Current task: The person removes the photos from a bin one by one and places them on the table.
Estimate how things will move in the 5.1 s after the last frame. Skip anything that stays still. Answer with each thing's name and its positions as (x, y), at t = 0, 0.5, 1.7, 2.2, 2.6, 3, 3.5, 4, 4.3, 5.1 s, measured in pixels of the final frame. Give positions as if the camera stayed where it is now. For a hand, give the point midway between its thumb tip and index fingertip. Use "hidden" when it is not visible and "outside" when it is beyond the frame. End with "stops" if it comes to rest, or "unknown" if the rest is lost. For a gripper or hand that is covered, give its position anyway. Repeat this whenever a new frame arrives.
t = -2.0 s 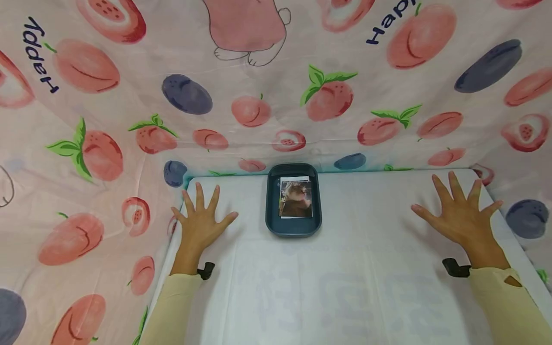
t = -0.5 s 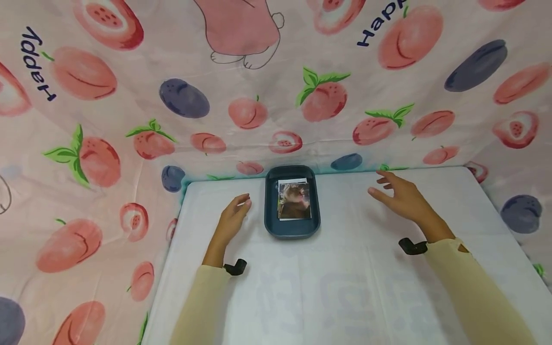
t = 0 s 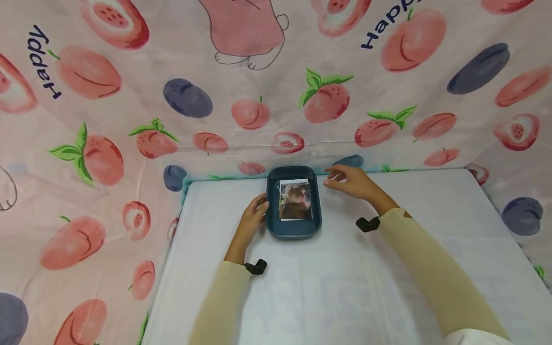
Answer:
dark brown animal photo: (296, 201) (296, 201) (295, 204) (296, 213) (297, 215) (297, 216) (292, 213) (292, 214) (293, 214) (315, 190)
right hand: (326, 177) (298, 179) (286, 190) (288, 198) (288, 200) (289, 199) (288, 196) (286, 198) (290, 200) (308, 172)

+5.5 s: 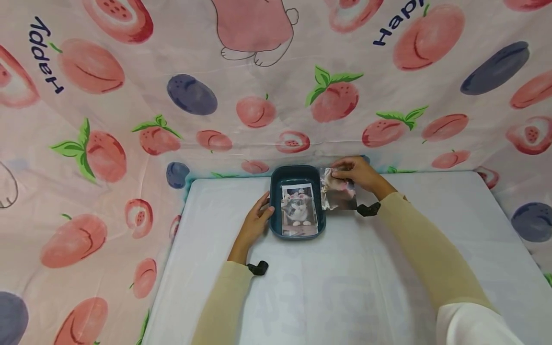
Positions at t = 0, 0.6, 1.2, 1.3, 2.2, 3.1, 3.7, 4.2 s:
right hand: (332, 171) (335, 179) (336, 179) (336, 179) (326, 168) (283, 186) (285, 195) (287, 199)

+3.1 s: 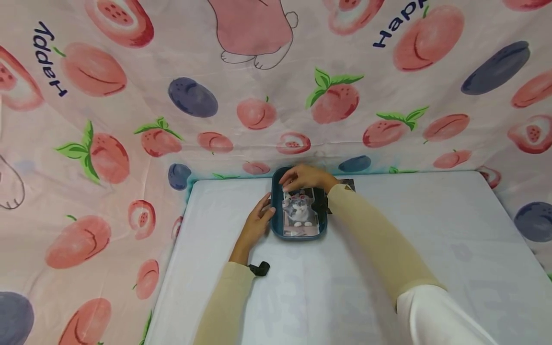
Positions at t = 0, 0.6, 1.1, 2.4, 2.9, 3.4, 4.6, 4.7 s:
right hand: (284, 187) (286, 197) (288, 200) (291, 199) (290, 198) (288, 198) (292, 201) (292, 201)

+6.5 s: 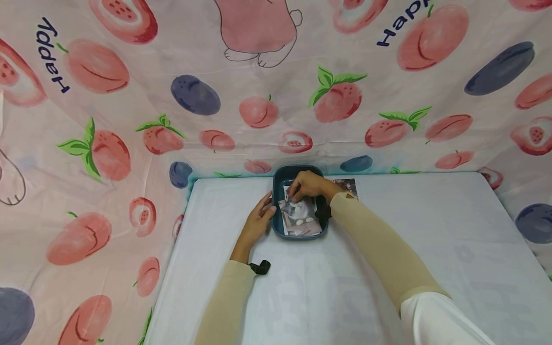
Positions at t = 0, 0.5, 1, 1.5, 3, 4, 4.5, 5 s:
gray-and-white cat photo with pink background: (299, 216) (299, 214) (307, 202) (341, 191) (377, 196) stops
right hand: (292, 199) (294, 198) (306, 184) (340, 173) (377, 179) (376, 173) (342, 170) (306, 174)

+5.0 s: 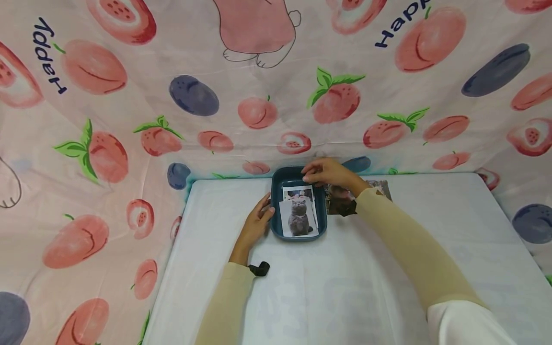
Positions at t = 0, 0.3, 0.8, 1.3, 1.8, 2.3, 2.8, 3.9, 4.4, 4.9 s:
gray cat photo with white background: (298, 218) (298, 218) (298, 218) (299, 218) (299, 219) (298, 220) (297, 218) (300, 207) (319, 198) (344, 205)
right hand: (305, 176) (292, 184) (285, 194) (286, 197) (290, 199) (290, 200) (291, 201) (298, 189) (319, 180) (345, 186)

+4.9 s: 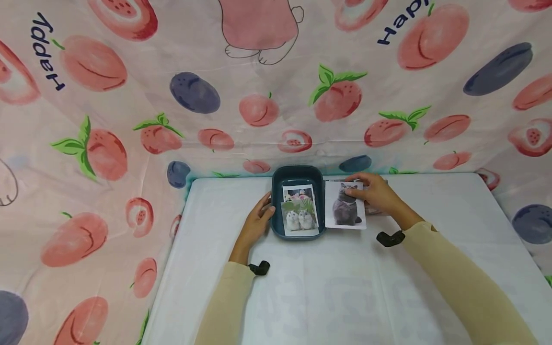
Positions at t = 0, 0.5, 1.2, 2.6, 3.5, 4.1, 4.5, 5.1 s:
gray cat photo with white background: (345, 205) (350, 226) (349, 236) stops
right hand: (345, 186) (351, 207) (348, 218) (344, 195) (287, 187) (285, 194) (289, 197) (290, 198)

